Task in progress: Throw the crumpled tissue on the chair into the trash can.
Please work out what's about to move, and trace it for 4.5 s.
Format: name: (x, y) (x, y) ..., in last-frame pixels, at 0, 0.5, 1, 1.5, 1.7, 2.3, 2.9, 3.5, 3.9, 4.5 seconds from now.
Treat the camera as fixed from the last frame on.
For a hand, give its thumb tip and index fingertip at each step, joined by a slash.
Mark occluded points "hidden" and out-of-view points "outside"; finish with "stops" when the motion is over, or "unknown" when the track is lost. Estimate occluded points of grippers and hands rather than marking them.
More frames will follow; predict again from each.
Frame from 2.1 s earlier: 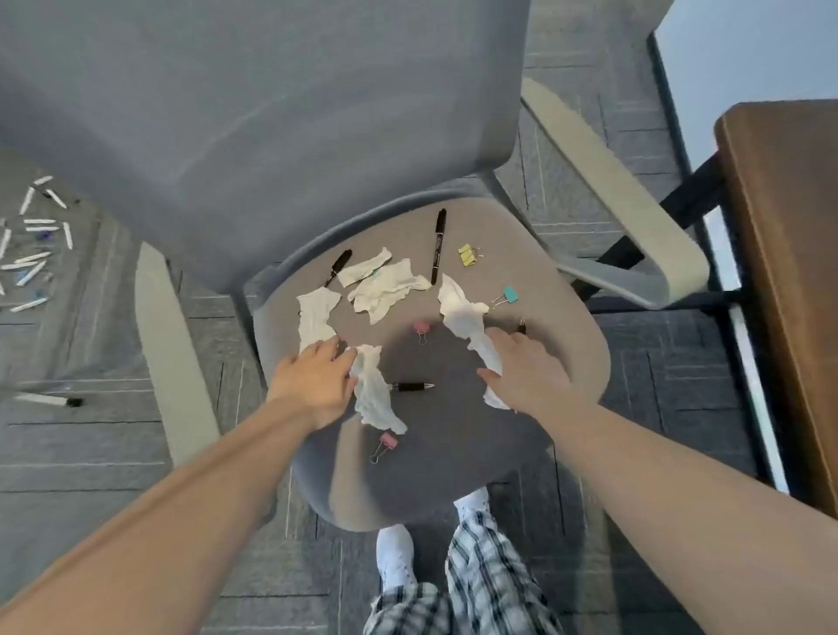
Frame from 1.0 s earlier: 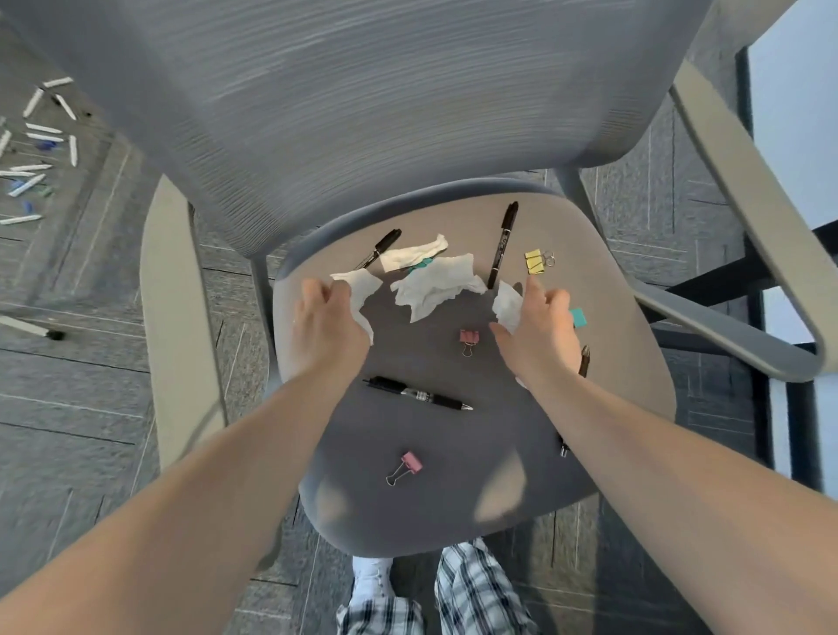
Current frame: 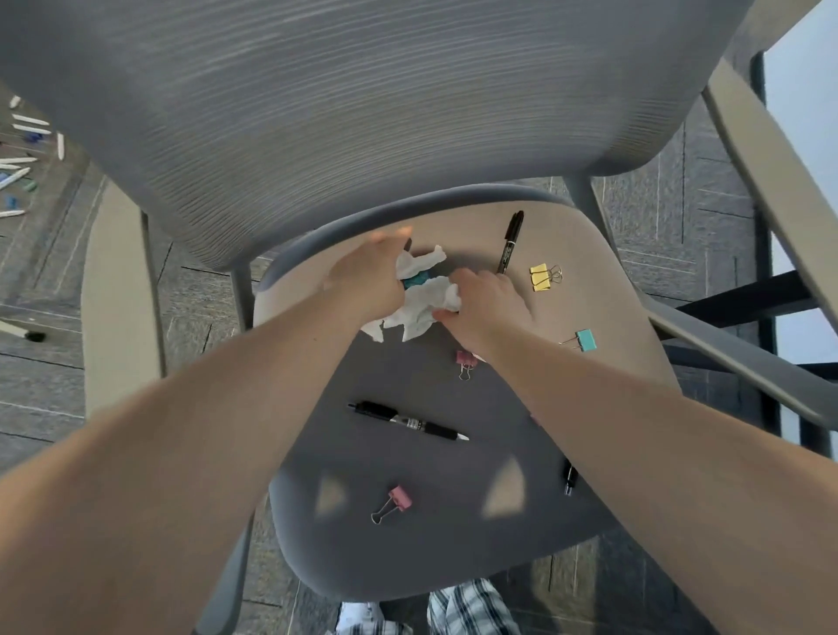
crumpled white tissue: (375, 329) (388, 312) (493, 441) outside outside outside outside hidden hidden hidden
long crumpled white tissue: (533, 392) (587, 502) outside outside outside outside outside hidden hidden hidden
wide crumpled white tissue: (424, 305) (464, 294) (664, 529) outside outside outside outside outside outside outside
small white tissue strip: (419, 262) (407, 251) (546, 354) outside outside outside outside hidden hidden hidden
left hand: (388, 276)/(407, 236) (386, 262)/(387, 251) (525, 365)/(523, 336) outside outside outside outside outside outside outside
right hand: (439, 304)/(455, 283) (498, 307)/(498, 299) (713, 578)/(695, 581) outside outside outside outside outside outside outside

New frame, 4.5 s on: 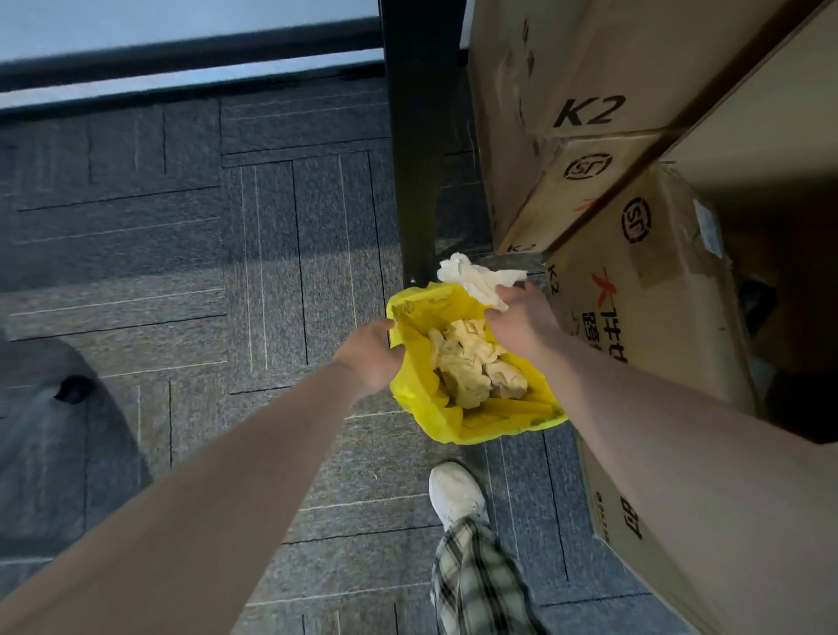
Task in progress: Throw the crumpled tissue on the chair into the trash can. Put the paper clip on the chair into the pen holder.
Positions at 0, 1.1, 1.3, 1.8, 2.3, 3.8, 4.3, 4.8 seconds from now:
left hand: (403, 342)/(391, 317) outside outside outside outside outside outside outside
right hand: (488, 305)/(497, 283) outside outside outside outside outside outside outside

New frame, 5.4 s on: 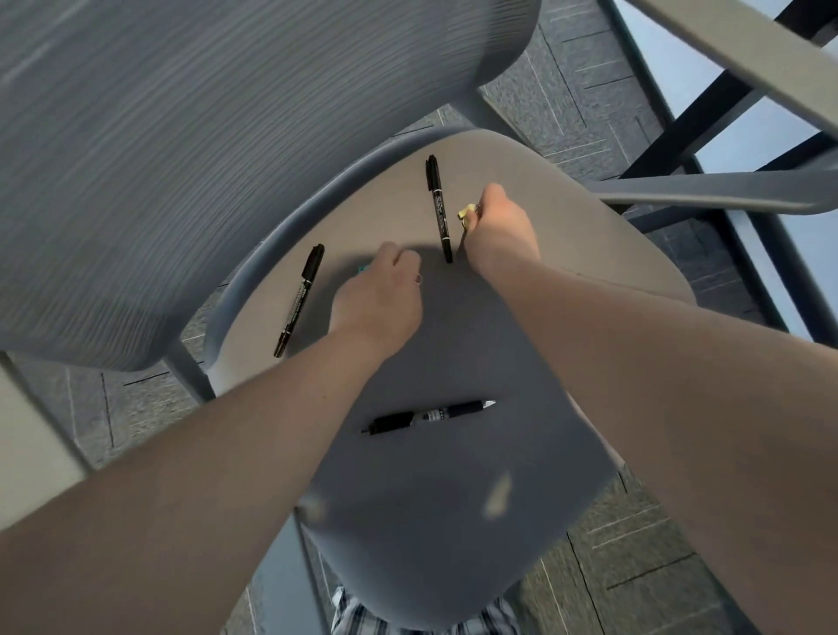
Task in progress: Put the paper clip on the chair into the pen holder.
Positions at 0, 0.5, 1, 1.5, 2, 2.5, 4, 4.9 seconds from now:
yellow binder clip: (466, 213) (482, 226) (531, 249) outside hidden hidden hidden hidden
left hand: (400, 277)/(403, 271) (385, 278)/(361, 261) (390, 288)/(368, 285) outside unknown
right hand: (478, 212)/(484, 211) (493, 229)/(496, 228) (543, 247)/(550, 258) outside unknown

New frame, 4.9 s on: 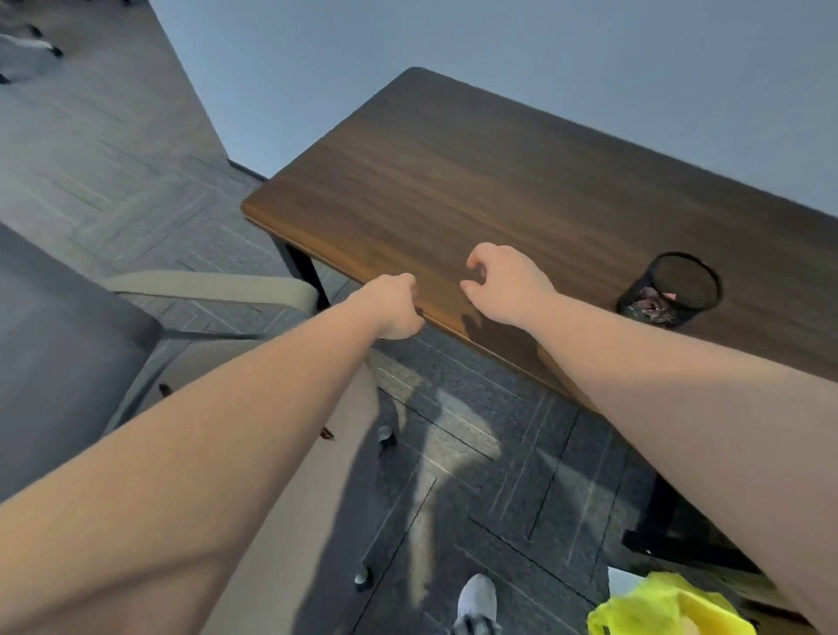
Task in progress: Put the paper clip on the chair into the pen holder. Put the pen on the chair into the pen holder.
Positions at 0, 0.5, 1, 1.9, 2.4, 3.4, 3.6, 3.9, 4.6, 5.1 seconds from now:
black marker pen: (166, 390) (166, 390) (166, 390) (166, 390) (166, 407) (210, 368) (240, 330) (358, 245) (780, 203) (782, 206)
black marker pen: (76, 529) (76, 529) (76, 529) (76, 529) (79, 511) (156, 397) (191, 348) (291, 252) (703, 229) (712, 238)
black ballpoint pen: (214, 540) (214, 540) (214, 540) (117, 500) (103, 497) (174, 391) (207, 344) (305, 249) (693, 193) (697, 209)
black ballpoint pen: (326, 433) (326, 433) (326, 433) (233, 416) (171, 412) (226, 374) (256, 339) (372, 265) (760, 232) (758, 230)
left hand: (424, 316)/(411, 289) (211, 464)/(199, 428) (232, 546)/(211, 490) (129, 519)/(113, 508) (125, 517)/(84, 510) (171, 427)/(165, 413) (199, 382)/(198, 368) (303, 284)/(300, 278) (699, 220)/(708, 212) (709, 233)/(715, 224)
right hand: (464, 275)/(468, 262) (260, 408)/(269, 378) (262, 463)/(260, 425) (232, 449)/(234, 421) (164, 431)/(179, 410) (235, 389)/(234, 386) (261, 357)/(259, 353) (373, 282)/(366, 286) (738, 237)/(746, 226) (737, 240)/(746, 222)

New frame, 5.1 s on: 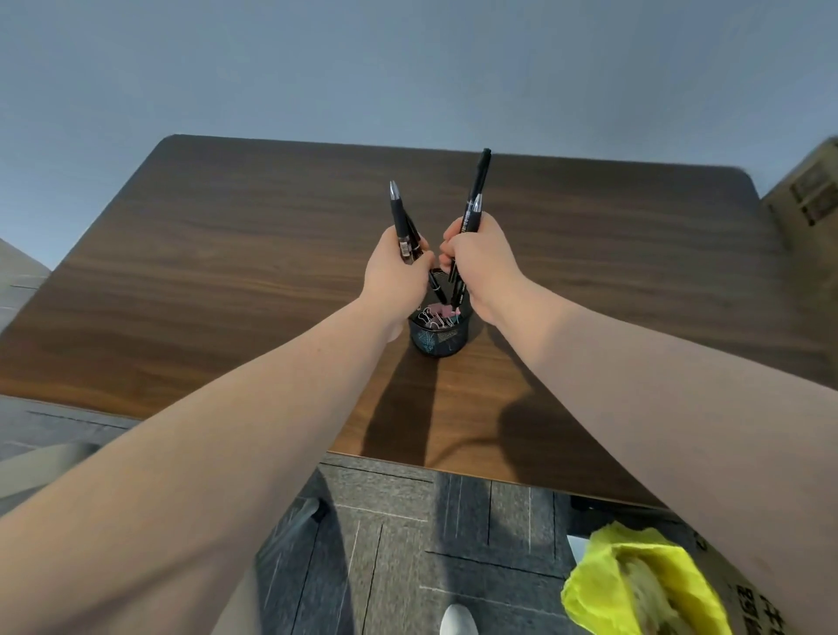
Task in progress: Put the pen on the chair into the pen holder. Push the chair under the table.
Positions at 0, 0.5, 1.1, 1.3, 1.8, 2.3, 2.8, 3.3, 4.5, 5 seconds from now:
black marker pen: (473, 209) (469, 226) (442, 259) (442, 259) hidden hidden hidden hidden hidden hidden
black ballpoint pen: (403, 236) (415, 251) (436, 279) (436, 279) hidden hidden hidden hidden hidden hidden
black ballpoint pen: (469, 236) (468, 253) (453, 277) (453, 277) hidden hidden hidden hidden hidden hidden
gray office chair: (52, 469) (52, 469) (52, 469) (52, 469) (52, 469) (52, 469) (52, 469) (52, 469) (76, 604) (121, 607)
left hand: (427, 254)/(426, 244) (433, 267)/(431, 258) (441, 276)/(413, 228) (423, 306)/(392, 251) (153, 587)/(115, 456) unknown
right hand: (455, 252)/(448, 236) (454, 269)/(446, 252) (452, 269)/(460, 223) (447, 281)/(457, 232) (231, 558)/(281, 429) unknown

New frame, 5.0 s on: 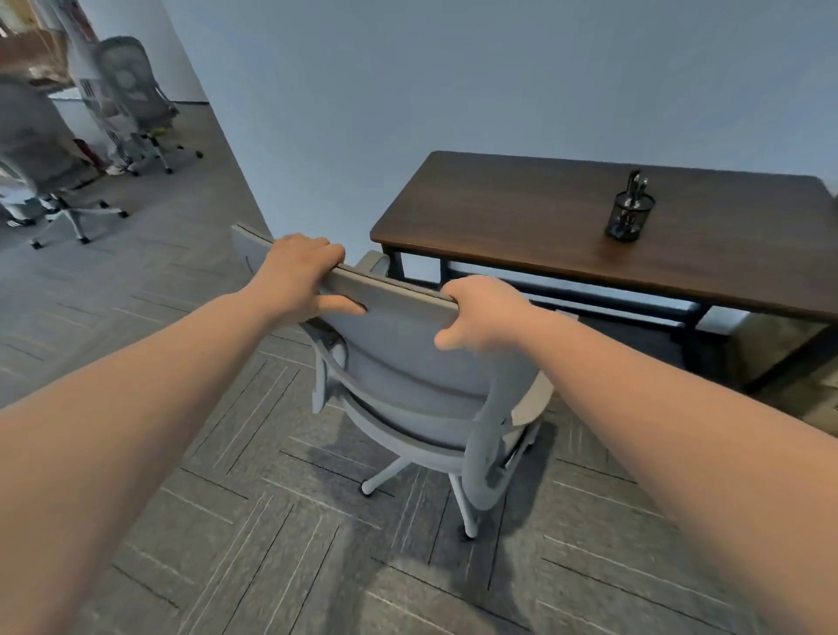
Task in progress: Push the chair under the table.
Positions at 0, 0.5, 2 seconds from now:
gray office chair: (412, 373) (536, 397) (689, 375)
left hand: (373, 308)/(323, 276) (538, 336)/(496, 296) (759, 300)/(712, 267)
right hand: (440, 338)/(462, 320) (632, 371)/(649, 354) (831, 341)/outside

